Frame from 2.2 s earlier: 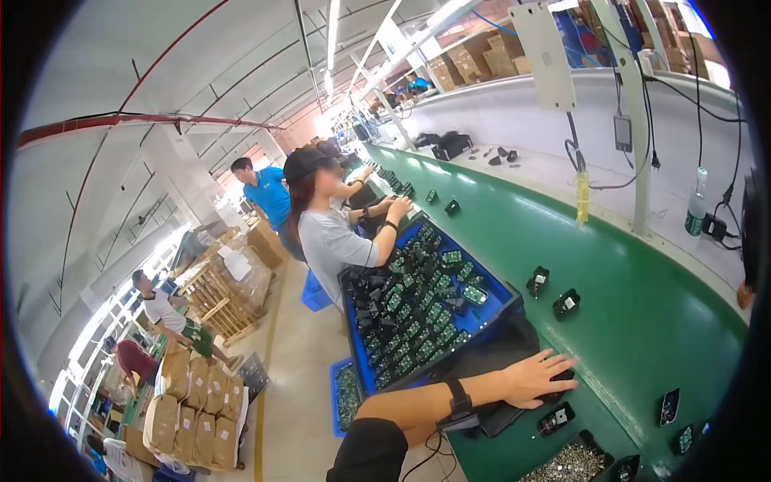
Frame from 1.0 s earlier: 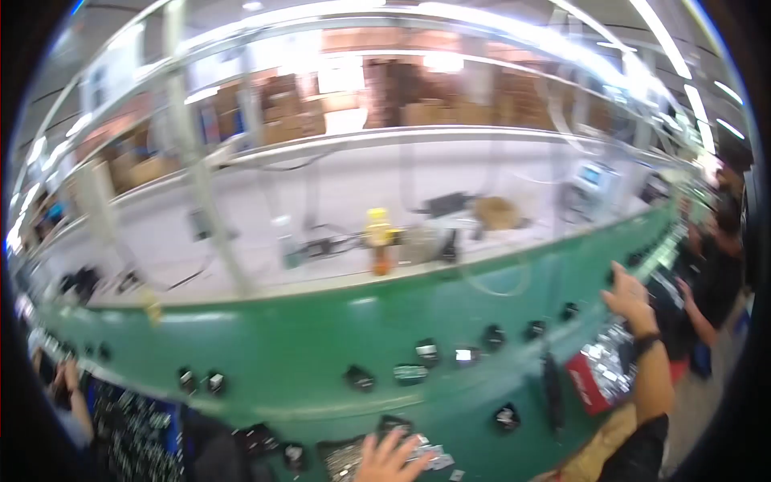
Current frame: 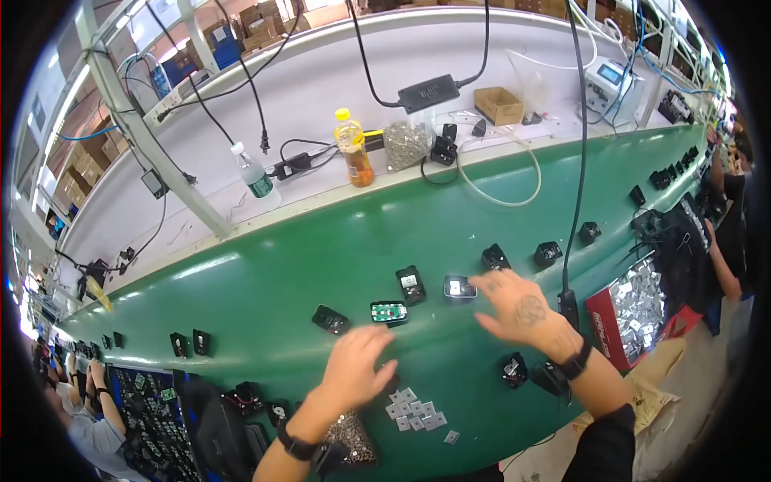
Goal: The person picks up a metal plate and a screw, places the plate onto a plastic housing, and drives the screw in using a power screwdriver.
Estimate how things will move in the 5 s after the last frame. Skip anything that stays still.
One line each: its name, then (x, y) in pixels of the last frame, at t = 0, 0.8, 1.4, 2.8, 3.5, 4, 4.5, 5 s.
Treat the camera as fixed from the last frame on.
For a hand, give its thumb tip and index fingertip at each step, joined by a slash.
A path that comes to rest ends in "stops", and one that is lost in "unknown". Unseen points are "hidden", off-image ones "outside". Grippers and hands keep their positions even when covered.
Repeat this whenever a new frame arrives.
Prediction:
black power screwdriver: (569, 310) hidden hidden (596, 365) (568, 379) (575, 390) (571, 417) (574, 391)
black plastic housing with wires: (330, 319) (321, 317) hidden (474, 376) stops
small silver screw: hidden hidden hidden hidden hidden (471, 441) (471, 437) (459, 363)
left hand: (393, 363)/(391, 335) (333, 336)/(310, 295) (446, 412)/(462, 375) (413, 436)/(415, 427) (457, 446)/(449, 426) (466, 444)/(465, 432) (468, 440)/(465, 430) (476, 411)/(452, 381)
right hand: (482, 314)/(477, 277) (498, 285)/(489, 251) (540, 320)/(539, 289) (595, 394)/(587, 338) (589, 397)/(596, 315) (596, 418)/(615, 342) (566, 460)/(597, 400) (557, 449)/(592, 385)

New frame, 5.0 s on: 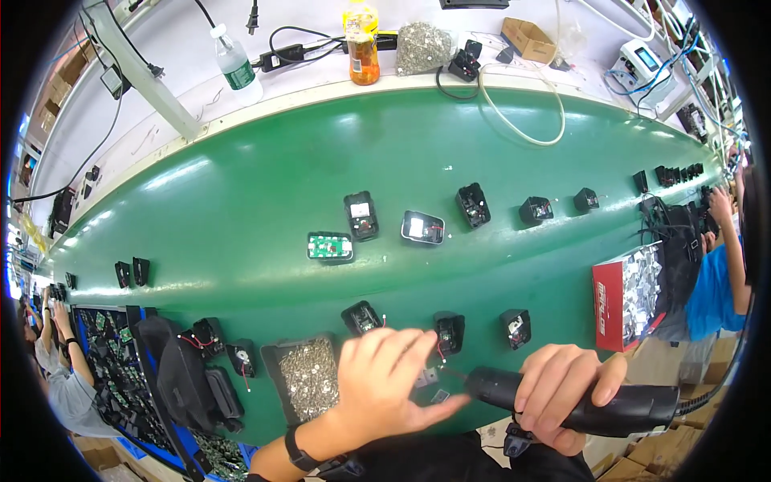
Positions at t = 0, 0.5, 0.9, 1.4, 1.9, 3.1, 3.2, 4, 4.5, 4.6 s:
black power screwdriver: (573, 400) (556, 214) (547, 234) (578, 279) (583, 270) (490, 170) (487, 170) (480, 165) (476, 159) (476, 158)
black housing with light rim and metal plate: (423, 228) (424, 224) (421, 224) (421, 224) (421, 224) (419, 220) (418, 221) (414, 220) (411, 218) (410, 214)
small silver screw: (445, 325) (444, 203) (426, 241) (440, 269) (452, 266) hidden hidden hidden hidden hidden
left hand: (451, 377)/(433, 342) (399, 244)/(412, 208) (434, 278)/(426, 259) (432, 289)/(437, 280) (442, 288)/(444, 279) (401, 224)/(407, 213) (401, 224)/(406, 214) (394, 237)/(407, 210) (391, 234)/(403, 210) (392, 224)/(398, 211)
right hand: (537, 451)/(592, 397) (543, 222)/(572, 165) (555, 272)/(582, 200) (586, 323)/(622, 248) (593, 306)/(622, 241) (471, 211)/(484, 153) (468, 211)/(480, 153) (463, 191)/(474, 141) (457, 189)/(468, 139) (457, 189)/(468, 139)

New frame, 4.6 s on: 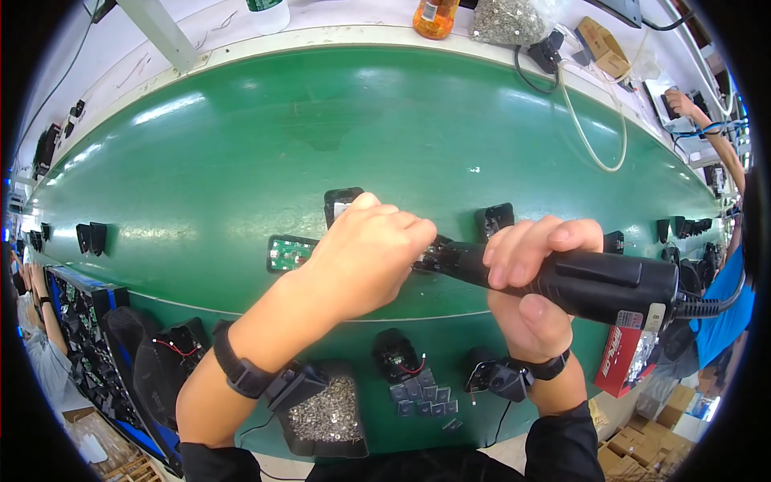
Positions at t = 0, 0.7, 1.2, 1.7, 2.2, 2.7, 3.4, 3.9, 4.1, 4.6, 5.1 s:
black power screwdriver: (563, 280) (542, 289) (530, 293) (530, 286) (547, 306) (619, 452) outside (615, 449) (624, 445) (573, 353) (499, 295)
black housing with light rim and metal plate: (428, 255) (411, 262) (403, 264) (400, 264) (400, 258) (399, 265) (399, 265) (394, 256) (402, 249) (396, 248) (395, 259)
small silver screw: hidden hidden hidden hidden hidden (441, 399) (452, 451) (460, 412) (464, 404) hidden hidden
left hand: (401, 257)/(413, 246) (387, 257)/(394, 253) (378, 258)/(384, 256) (376, 256)/(378, 254) (376, 268)/(392, 239) (433, 368)/(435, 361) (446, 378)/(433, 328) (408, 274)/(376, 217) (402, 273)/(401, 218) (393, 277)/(408, 207) (400, 275)/(418, 207)
right hand: (520, 318)/(560, 233) (502, 319)/(548, 233) (492, 325)/(538, 234) (502, 319)/(543, 224) (541, 354)/(591, 250) outside/(685, 416) outside outside/(646, 443) outside/(652, 431) (503, 412)/(607, 321) (461, 359)/(539, 242)

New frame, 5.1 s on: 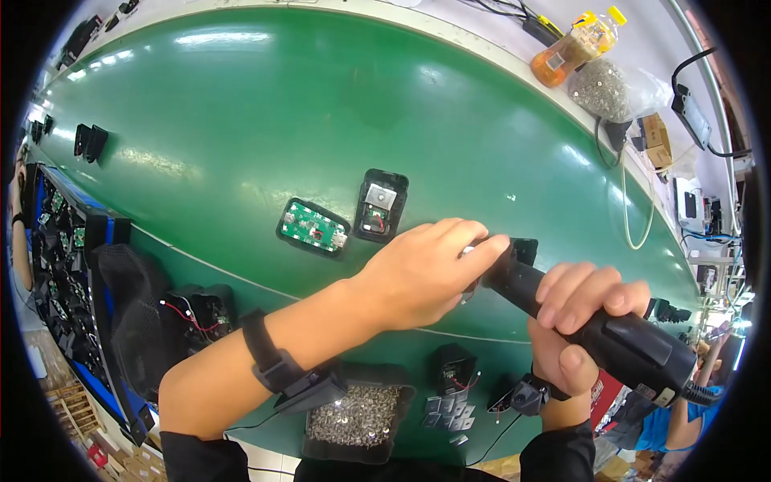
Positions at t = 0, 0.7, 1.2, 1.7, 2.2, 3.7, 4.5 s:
black power screwdriver: (594, 327) (578, 309) (555, 310) (604, 431) (535, 437) (529, 429) (527, 429)
black housing with light rim and metal plate: (471, 277) (460, 271) (452, 277) (446, 280) stops
left hand: (456, 288)/(502, 241) (442, 282)/(484, 231) (440, 280)/(472, 234) (400, 392)/(422, 385) (416, 419)/(424, 409) (437, 257)/(450, 245) (436, 268)/(454, 261)
right hand: (563, 363)/(619, 303) (534, 335)/(592, 278) (499, 342)/(555, 287) (598, 450)/(627, 391) (521, 444)/(534, 412) (509, 441)/(519, 411) (509, 442)/(521, 412)

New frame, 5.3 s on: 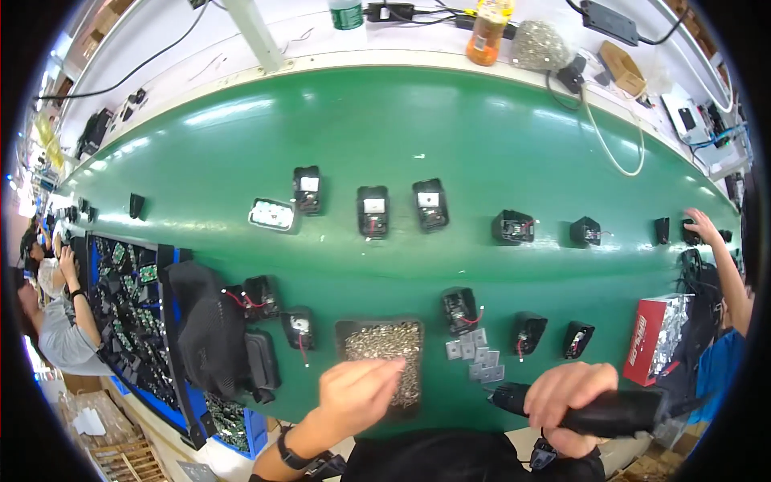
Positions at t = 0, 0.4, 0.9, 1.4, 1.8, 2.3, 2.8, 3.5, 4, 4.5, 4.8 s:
black power screwdriver: (578, 408) (557, 422) (563, 427) (573, 304) (475, 156) (456, 150) (458, 145) (452, 156) (608, 285) (613, 393) (613, 400)
left hand: (393, 373)/(401, 365) (422, 390)/(427, 381) (429, 391)/(439, 378) (415, 278)/(415, 219) (423, 227)/(417, 171) (420, 225)/(416, 168) (418, 223)/(414, 167) (413, 216)/(411, 179) (401, 218)/(385, 163) (386, 379)/(389, 376) (398, 383)/(395, 381)
right hand: (540, 438)/(578, 396) (536, 471)/(588, 425) (533, 466)/(583, 433) (529, 341)/(595, 276) (453, 193)/(477, 121) (446, 189)/(458, 107) (444, 175)/(466, 100) (420, 192)/(435, 135) (601, 337)/(680, 220) (585, 416)/(611, 386) (584, 422)/(613, 392)

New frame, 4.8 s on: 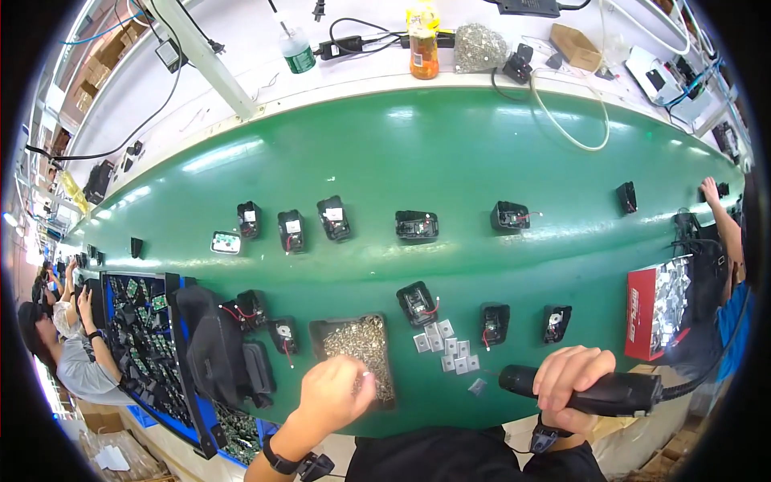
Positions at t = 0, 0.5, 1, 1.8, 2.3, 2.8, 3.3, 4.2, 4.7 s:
black power screwdriver: (582, 389) (577, 417) (571, 414) (576, 412) (585, 389) (579, 377) (574, 373) (579, 363) (580, 371)
small square metal plate: (422, 342) (422, 342) (422, 342) (422, 342) (413, 350) (390, 326) (388, 324) (360, 240) hidden
small silver screw: (365, 375) (441, 386) (439, 389) (463, 383) (474, 364) (471, 355) (466, 350) (474, 338) (475, 346)
left hand: (370, 377)/(365, 374) (437, 391)/(436, 381) (439, 394)/(436, 384) (417, 361)/(414, 343) (408, 357)/(408, 339) (370, 326)/(395, 311) (371, 327)/(388, 317) (357, 252)/(362, 228) (347, 257)/(356, 226)
right hand: (549, 415)/(579, 380) (553, 456)/(599, 424) (546, 454)/(589, 423) (549, 450)/(590, 423) (560, 426)/(602, 391) (555, 414)/(596, 377) (551, 410)/(589, 371) (564, 407)/(593, 366) (559, 409)/(594, 371)

